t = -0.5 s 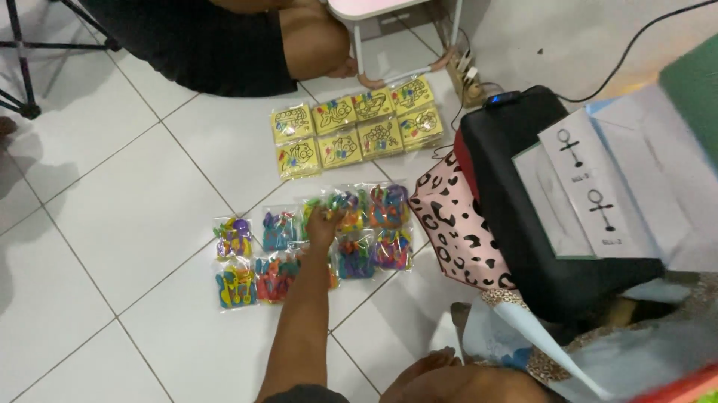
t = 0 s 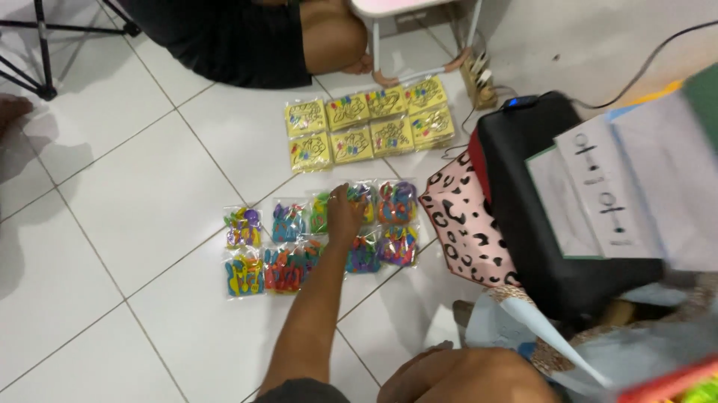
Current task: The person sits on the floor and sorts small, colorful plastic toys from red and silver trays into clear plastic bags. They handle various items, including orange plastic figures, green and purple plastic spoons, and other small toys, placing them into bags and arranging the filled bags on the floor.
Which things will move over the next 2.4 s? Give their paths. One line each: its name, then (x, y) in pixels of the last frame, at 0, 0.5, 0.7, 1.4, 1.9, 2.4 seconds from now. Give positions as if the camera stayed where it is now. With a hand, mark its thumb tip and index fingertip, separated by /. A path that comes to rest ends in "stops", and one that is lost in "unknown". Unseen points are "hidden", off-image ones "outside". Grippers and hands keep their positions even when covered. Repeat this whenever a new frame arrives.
clear bag of orange, green and purple toys: (358, 204) (288, 281) (288, 281) hidden hidden hidden
left hand: (363, 201)/(346, 184) (395, 230)/(395, 211) (461, 251)/(464, 230) (427, 299)/(431, 279) (413, 300)/(417, 285) (405, 324)/(409, 302)

